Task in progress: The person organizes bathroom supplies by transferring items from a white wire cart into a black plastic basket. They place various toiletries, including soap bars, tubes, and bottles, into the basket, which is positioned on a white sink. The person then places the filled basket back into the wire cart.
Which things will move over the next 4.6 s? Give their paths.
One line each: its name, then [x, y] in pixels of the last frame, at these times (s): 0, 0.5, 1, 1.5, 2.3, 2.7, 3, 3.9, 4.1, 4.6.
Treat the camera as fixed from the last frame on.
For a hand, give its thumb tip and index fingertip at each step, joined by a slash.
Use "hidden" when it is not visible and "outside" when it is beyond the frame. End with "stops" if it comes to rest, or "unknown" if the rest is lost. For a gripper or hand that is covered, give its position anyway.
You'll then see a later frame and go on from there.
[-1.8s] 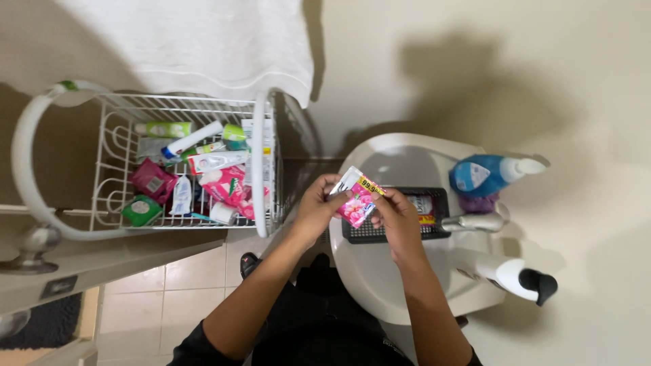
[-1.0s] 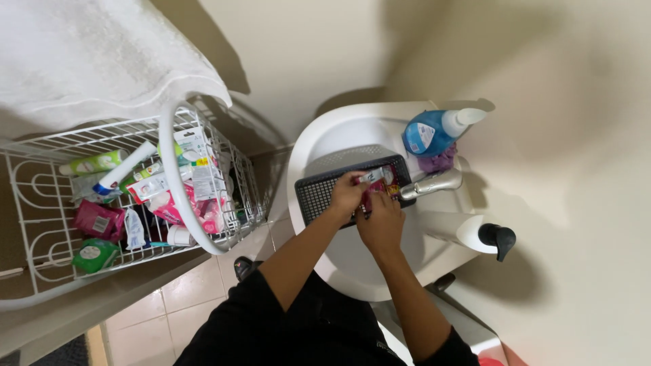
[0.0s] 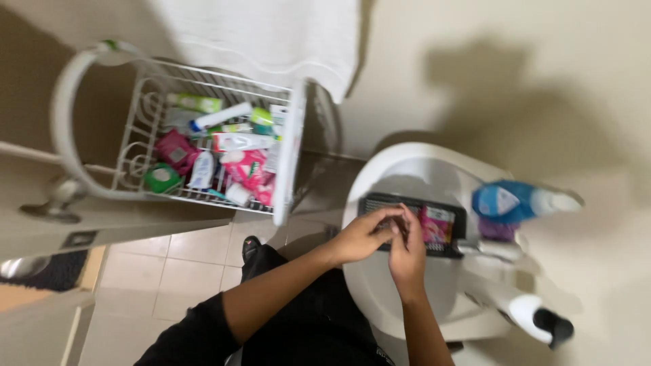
pink Downy sachet: [176, 151] [176, 151] [176, 151] [153, 164] [209, 163] [303, 171] [348, 186] [405, 208] [405, 207] [425, 210]
left hand: [394, 227]/[399, 210] [189, 207]/[187, 191] [158, 225]/[154, 209] [160, 223]/[157, 212] [193, 179]/[189, 166] [285, 188]/[277, 169] [331, 193]/[329, 177] [390, 204]/[389, 191] [395, 209]/[397, 196] [406, 214]/[416, 198]
right hand: [394, 225]/[401, 205] [174, 207]/[164, 192] [164, 174]/[166, 167] [151, 176]/[148, 174] [203, 202]/[199, 188] [315, 192]/[329, 158] [360, 203]/[362, 187] [401, 226]/[405, 211] [394, 230]/[408, 214] [399, 236]/[410, 221]

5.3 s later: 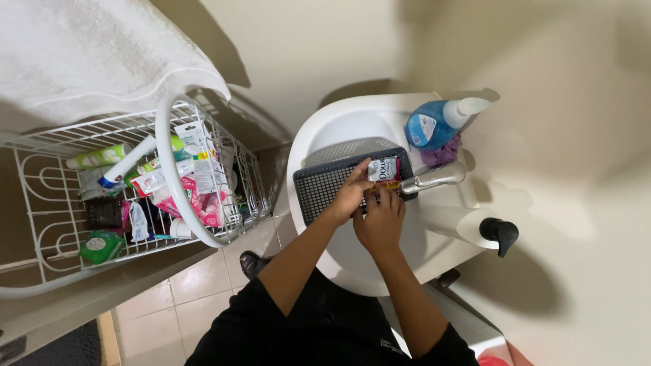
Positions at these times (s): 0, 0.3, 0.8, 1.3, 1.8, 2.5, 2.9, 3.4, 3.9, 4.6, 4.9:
pink Downy sachet with yellow strip: [125, 216] [125, 216] [125, 216] [125, 216] [125, 216] [125, 216] [125, 216] [125, 216] [113, 211] [24, 229] [47, 243]
dark red Downy sachet: [104, 213] [104, 213] [104, 213] [104, 213] [104, 213] [104, 213] [104, 213] [104, 213] [104, 213] [40, 237] [52, 247]
small white and blue sachet: [138, 222] [138, 222] [138, 222] [138, 222] [138, 222] [138, 222] [138, 222] [138, 222] [138, 222] [55, 185] [162, 233]
left hand: [369, 182]/[371, 159] [367, 195]/[369, 177] [350, 201]/[350, 179] [195, 271]/[216, 258] [325, 220]/[301, 192] [313, 212]/[286, 192] [208, 276]/[221, 276] [127, 236]/[117, 224] [132, 229]/[124, 212] [53, 236]/[21, 229] [43, 246]/[31, 238]
right hand: [357, 208]/[368, 190] [360, 211]/[370, 188] [351, 210]/[352, 187] [313, 207]/[319, 209] [362, 214]/[363, 218] [370, 213]/[360, 219] [215, 268]/[214, 271] [123, 265]/[124, 248] [136, 264]/[141, 251] [103, 282]/[105, 266] [112, 297]/[114, 282]

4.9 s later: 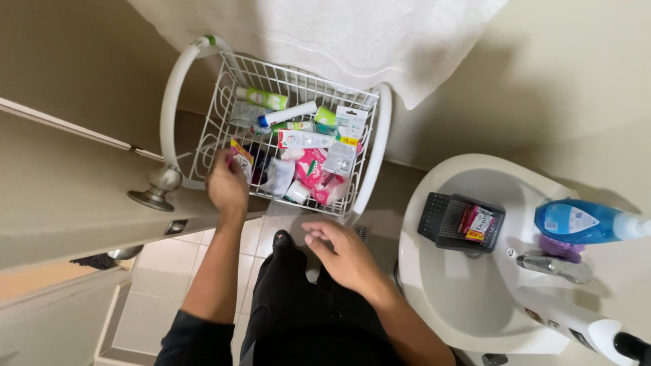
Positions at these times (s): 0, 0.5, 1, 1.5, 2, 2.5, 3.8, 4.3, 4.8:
black plastic basket: [462, 223] [462, 223] [462, 223] [462, 223] [494, 249] [495, 245] stops
pink Downy sachet with yellow strip: [239, 160] [465, 232] [505, 251] [505, 250] [529, 255] [533, 252] [544, 243] [538, 256] [538, 256]
dark red Downy sachet: [230, 163] [433, 232] [493, 274] [493, 268] [506, 264] [507, 251] [507, 241] [510, 248] [512, 236]
left hand: [234, 160]/[232, 150] [461, 237]/[451, 211] [513, 254]/[507, 249] [516, 251]/[510, 241] [526, 261]/[519, 247] [523, 263]/[516, 238] [553, 261]/[588, 251] [513, 254]/[508, 239] [500, 244]/[516, 219]
right hand: [308, 239]/[306, 225] [489, 252]/[467, 233] [517, 257]/[515, 252] [515, 268]/[501, 266] [536, 280]/[535, 277] [536, 276]/[535, 271] stops

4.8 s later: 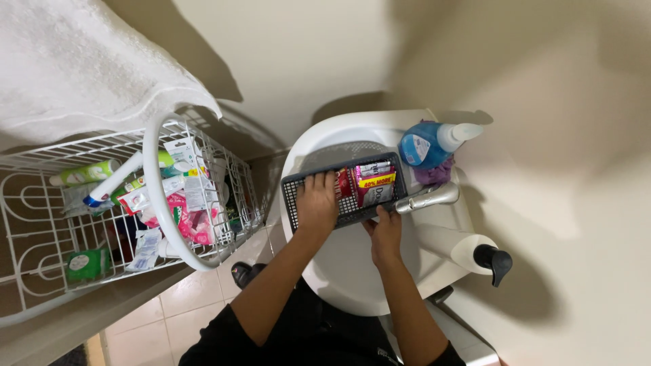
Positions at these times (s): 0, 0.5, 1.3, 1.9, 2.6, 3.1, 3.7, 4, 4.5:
pink Downy sachet with yellow strip: [376, 188] [376, 188] [378, 181] [377, 175] stops
dark red Downy sachet: [343, 184] [345, 183] [328, 189] [328, 189] [351, 186] [315, 188] stops
left hand: [329, 200]/[328, 171] [338, 201]/[333, 170] [368, 200]/[384, 181] [377, 193]/[391, 179] [344, 197]/[351, 180] [294, 199]/[274, 176] [296, 198]/[282, 176] [296, 190]/[277, 177] [312, 203]/[289, 174]

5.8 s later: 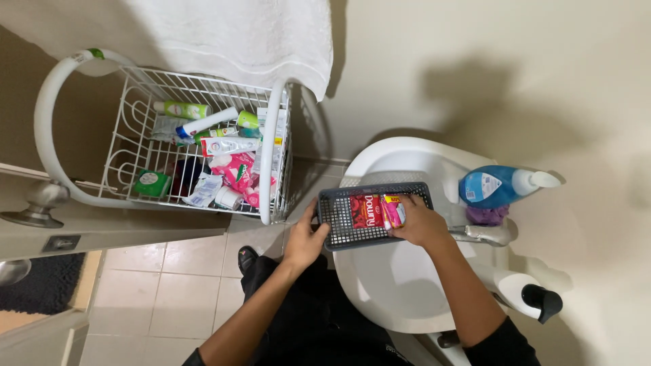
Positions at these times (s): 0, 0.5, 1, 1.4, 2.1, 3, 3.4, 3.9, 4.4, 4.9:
black plastic basket: [374, 216] [375, 203] [380, 199] [375, 193] [372, 197] [384, 216] [396, 211] [388, 202] stops
pink Downy sachet with yellow strip: [393, 211] [394, 196] [397, 189] [403, 192] [398, 199] [409, 204] stops
left hand: [326, 225]/[315, 196] [325, 212]/[312, 181] [330, 205]/[319, 174] [323, 194]/[316, 164] [320, 192]/[316, 163] [354, 219]/[341, 192] [366, 205]/[354, 182] [294, 253]/[302, 255] [200, 223]/[200, 213] [186, 247]/[190, 232]
right hand: [391, 235]/[404, 194] [392, 219]/[403, 181] [392, 209]/[410, 172] [410, 219]/[412, 176] [388, 222]/[405, 190] [396, 238]/[405, 228] [391, 241]/[405, 226] [346, 225]/[350, 206] [200, 238]/[203, 226] [220, 178]/[236, 168]

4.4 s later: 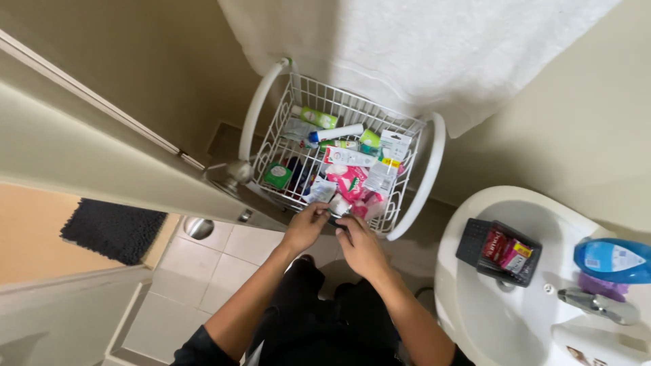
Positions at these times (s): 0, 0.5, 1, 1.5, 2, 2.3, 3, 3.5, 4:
white packet with yellow label: [389, 163] [389, 163] [384, 155] [371, 151] [333, 165] stops
bright pink sachet with blue logo: [402, 170] [402, 170] [402, 170] [402, 170] [394, 158] [389, 160] [364, 205] [472, 269] [470, 252]
left hand: [327, 217]/[326, 207] [309, 235]/[314, 222] [296, 236]/[301, 228] [302, 232]/[304, 228] [331, 186]/[335, 173] [321, 203]/[325, 192] [349, 194]/[353, 184] [508, 271]/[500, 260] [501, 254]/[486, 240]
right hand: [338, 231]/[339, 222] [345, 180]/[358, 175] [355, 175]/[372, 172] [360, 153]/[379, 154] [362, 161]/[379, 160] [352, 162]/[375, 155] [383, 217]/[385, 201] [519, 292]/[518, 287] [506, 282]/[503, 279]

